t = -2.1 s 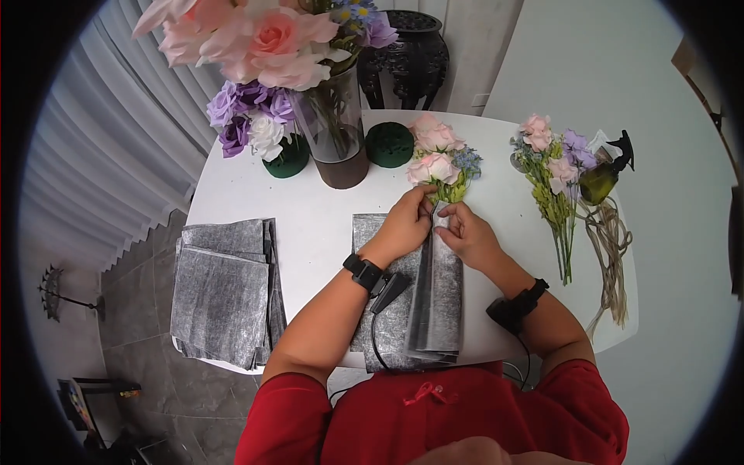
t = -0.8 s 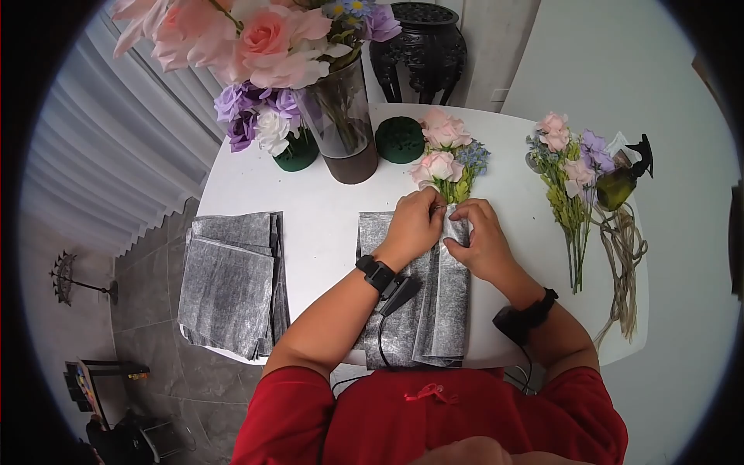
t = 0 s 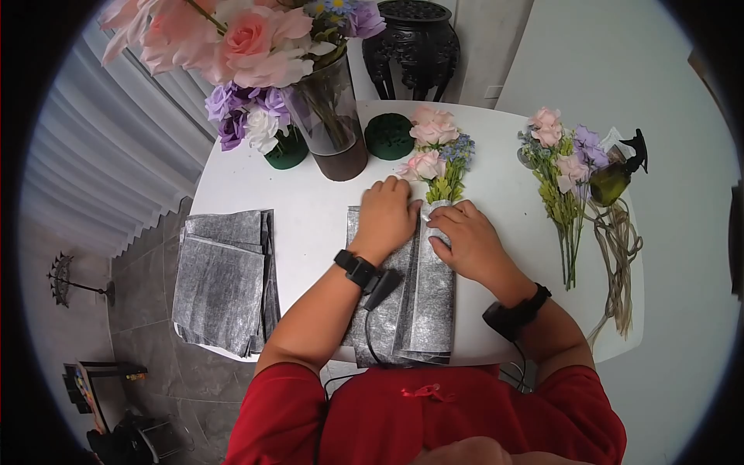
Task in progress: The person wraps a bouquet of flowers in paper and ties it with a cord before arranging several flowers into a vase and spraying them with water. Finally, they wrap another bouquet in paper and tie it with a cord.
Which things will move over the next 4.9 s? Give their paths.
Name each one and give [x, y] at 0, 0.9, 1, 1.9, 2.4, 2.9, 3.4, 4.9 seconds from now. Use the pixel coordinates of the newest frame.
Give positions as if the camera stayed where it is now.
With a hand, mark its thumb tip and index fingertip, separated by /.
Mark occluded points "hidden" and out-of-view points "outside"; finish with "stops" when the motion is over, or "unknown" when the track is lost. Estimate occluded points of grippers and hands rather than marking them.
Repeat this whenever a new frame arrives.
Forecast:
silver-grey wrapping paper sheet: [409, 287] [418, 284] [422, 281] [484, 274] [487, 283] [484, 271] [485, 277] [467, 280]
left hand: [419, 206]/[408, 198] [424, 203]/[420, 208] [427, 201]/[427, 205] [440, 184]/[451, 200] [448, 202]/[452, 199] [450, 208]/[455, 205] [449, 206]/[455, 205] [446, 208]/[437, 209]
right hand: [436, 241]/[435, 224] [445, 233]/[449, 224] [448, 232]/[455, 219] [522, 196]/[516, 187] [478, 262]/[479, 245] [483, 342]/[472, 325] [479, 354]/[483, 348] [458, 239]/[460, 227]

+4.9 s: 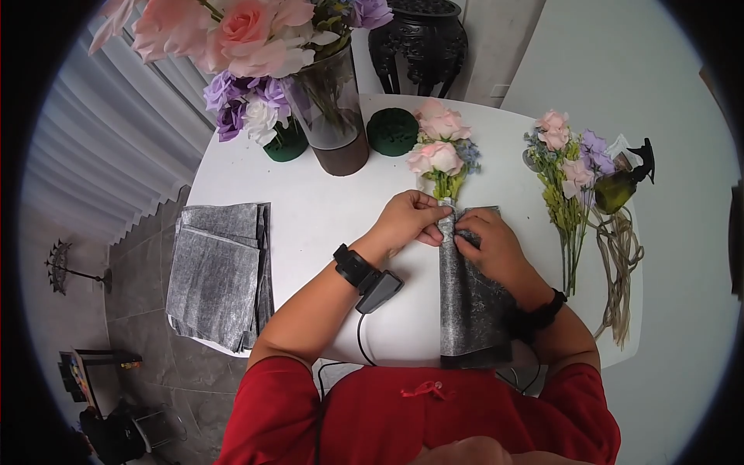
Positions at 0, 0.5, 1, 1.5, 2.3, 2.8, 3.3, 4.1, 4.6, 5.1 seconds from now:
pink rose bouquet with small blue flowers: [443, 156] [440, 139] [464, 140] [507, 111] [530, 107] [542, 111] [492, 115] [445, 149] [445, 151] [437, 155]
silver-grey wrapping paper sheet: [466, 284] [462, 278] [452, 280] [474, 243] [514, 238] [499, 224] [488, 250] [459, 276] [461, 277] [466, 277]
left hand: [448, 209]/[439, 210] [439, 197]/[442, 192] [452, 208]/[449, 198] [459, 229]/[465, 217] [484, 309]/[502, 291] [482, 283]/[485, 286] [403, 166]/[424, 181] [459, 224]/[461, 216] [454, 221]/[468, 211] [450, 210]/[445, 185]
right hand: [459, 241]/[461, 229] [458, 229]/[459, 216] [459, 230]/[456, 214] [494, 196]/[491, 178] [531, 176]/[507, 174] [534, 173]/[520, 163] [502, 193]/[486, 180] [458, 229]/[461, 208] [460, 229]/[464, 213] [459, 238]/[457, 214]

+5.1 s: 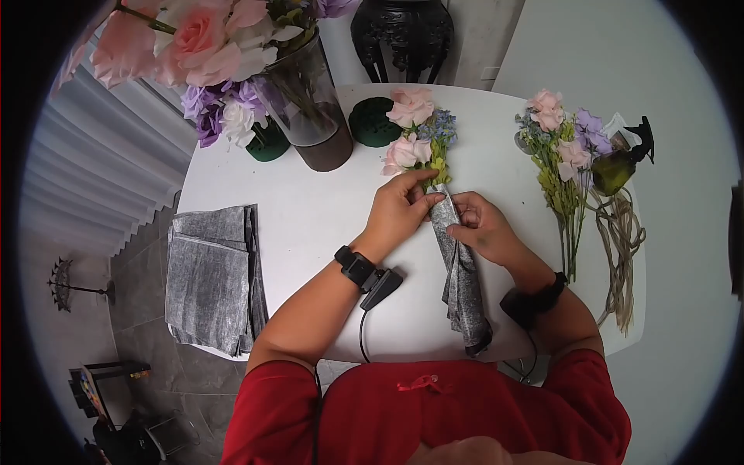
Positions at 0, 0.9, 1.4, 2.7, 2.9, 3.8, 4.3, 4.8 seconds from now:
pink rose bouquet with small blue flowers: [422, 143] [398, 122] [404, 119] [420, 119] stops
silver-grey wrapping paper sheet: [459, 269] [448, 254] [437, 252] [434, 261] stops
tan raffia cord: hidden hidden hidden [607, 216] [602, 208] [663, 159] [532, 217] [529, 191]
left hand: [438, 200]/[432, 174] [435, 188]/[437, 188] [433, 190]/[436, 190] [439, 195]/[441, 192] stops
right hand: [449, 228]/[447, 204] [450, 229]/[448, 190] [445, 269]/[435, 255] [610, 187]/[614, 186] [600, 196]/[606, 191] [696, 100]/[672, 83] [556, 212]/[555, 195] [557, 161]/[557, 157]

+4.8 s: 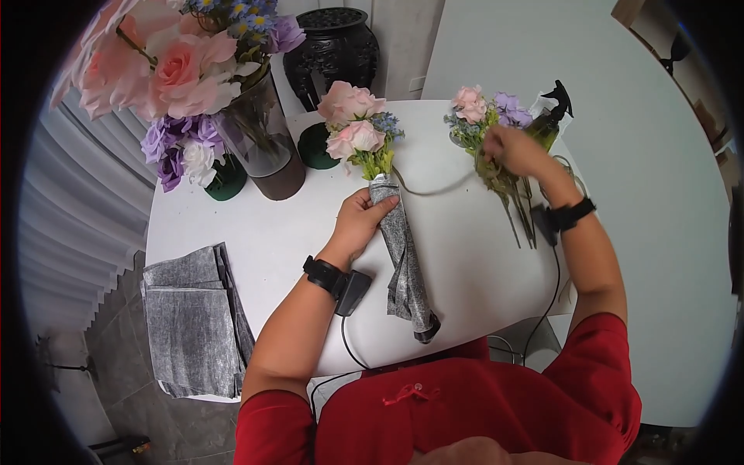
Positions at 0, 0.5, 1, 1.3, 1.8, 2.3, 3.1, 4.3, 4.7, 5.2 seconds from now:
pink rose bouquet with small blue flowers: [363, 135] [361, 135] [363, 135] [360, 131] [351, 139] [367, 145] [372, 150] stops
silver-grey wrapping paper sheet: [402, 256] [402, 257] [402, 256] [407, 253] [420, 248] [418, 263] [417, 271] [412, 273] stops
tan raffia cord: [471, 177] [464, 140] [459, 184] [426, 214] [414, 199] [412, 210] [388, 214] [391, 201] [381, 187] [387, 186]
left hand: [394, 199]/[393, 198] [393, 199]/[393, 197] [394, 198]/[395, 196] [395, 199]/[398, 192] [400, 202]/[399, 204] [403, 214]/[391, 219] [396, 222]/[380, 219] [391, 211]/[391, 207] [379, 187]/[372, 179] [390, 205]/[389, 196]
right hand: [490, 145]/[490, 142] [532, 162]/[532, 158] [467, 191]/[473, 182] [410, 199]/[413, 201] [411, 203]/[404, 205] [417, 211]/[411, 207] [394, 215]/[391, 211] [394, 221]/[387, 214] [384, 216]/[382, 214] [389, 213]/[386, 212]

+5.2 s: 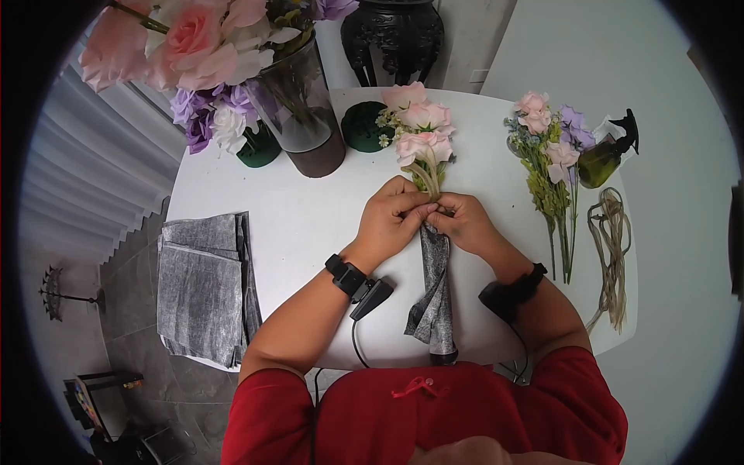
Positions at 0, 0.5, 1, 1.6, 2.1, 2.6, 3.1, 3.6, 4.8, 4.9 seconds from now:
silver-grey wrapping paper sheet: [435, 285] [432, 286] [429, 284] [417, 287] stops
tan raffia cord: [430, 186] [433, 185] [427, 184] [429, 186] [430, 198] [435, 216] [437, 235] [420, 238] [424, 233] [425, 234]
left hand: [429, 208]/[431, 199] [431, 205]/[433, 201] [424, 198]/[433, 198] [427, 216]/[434, 203] [434, 222]/[431, 223] [434, 217]/[434, 224] [430, 234]/[435, 228] [422, 225]/[429, 217] [428, 228]/[428, 220] [428, 228]/[428, 220]
right hand: [426, 216]/[423, 214] [434, 217]/[425, 204] [437, 222]/[424, 206] [440, 218]/[434, 171] [441, 209]/[442, 161] [447, 225]/[457, 222] [443, 219]/[442, 215] [441, 219]/[436, 212] [444, 230]/[452, 230] [446, 235]/[453, 233]

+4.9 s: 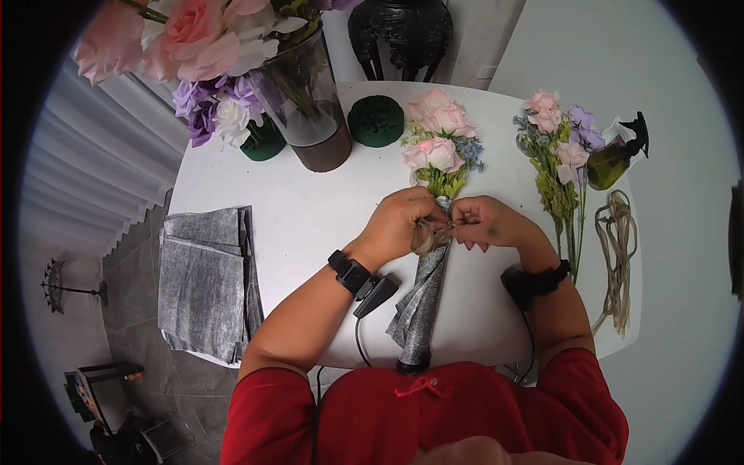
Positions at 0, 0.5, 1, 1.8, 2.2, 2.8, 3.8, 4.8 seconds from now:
silver-grey wrapping paper sheet: [424, 291] [424, 290] [425, 289] [426, 289] [427, 290] [425, 285] [444, 282] [417, 286]
tan raffia cord: [432, 232] [431, 228] [431, 227] [438, 223] [438, 222] [433, 220] [439, 212] [447, 198]
left hand: [436, 227]/[437, 219] [437, 226]/[438, 217] [441, 227]/[438, 219] [440, 226]/[438, 218] [442, 226]/[438, 218] [439, 221]/[433, 215] [424, 220]/[422, 219] [435, 206]/[439, 201]
right hand: [454, 234]/[461, 233] [457, 222]/[461, 213] [464, 215]/[458, 211] [465, 214]/[456, 220] [468, 209]/[459, 214] [460, 206]/[471, 216] [456, 198]/[455, 214] [444, 219]/[439, 224]

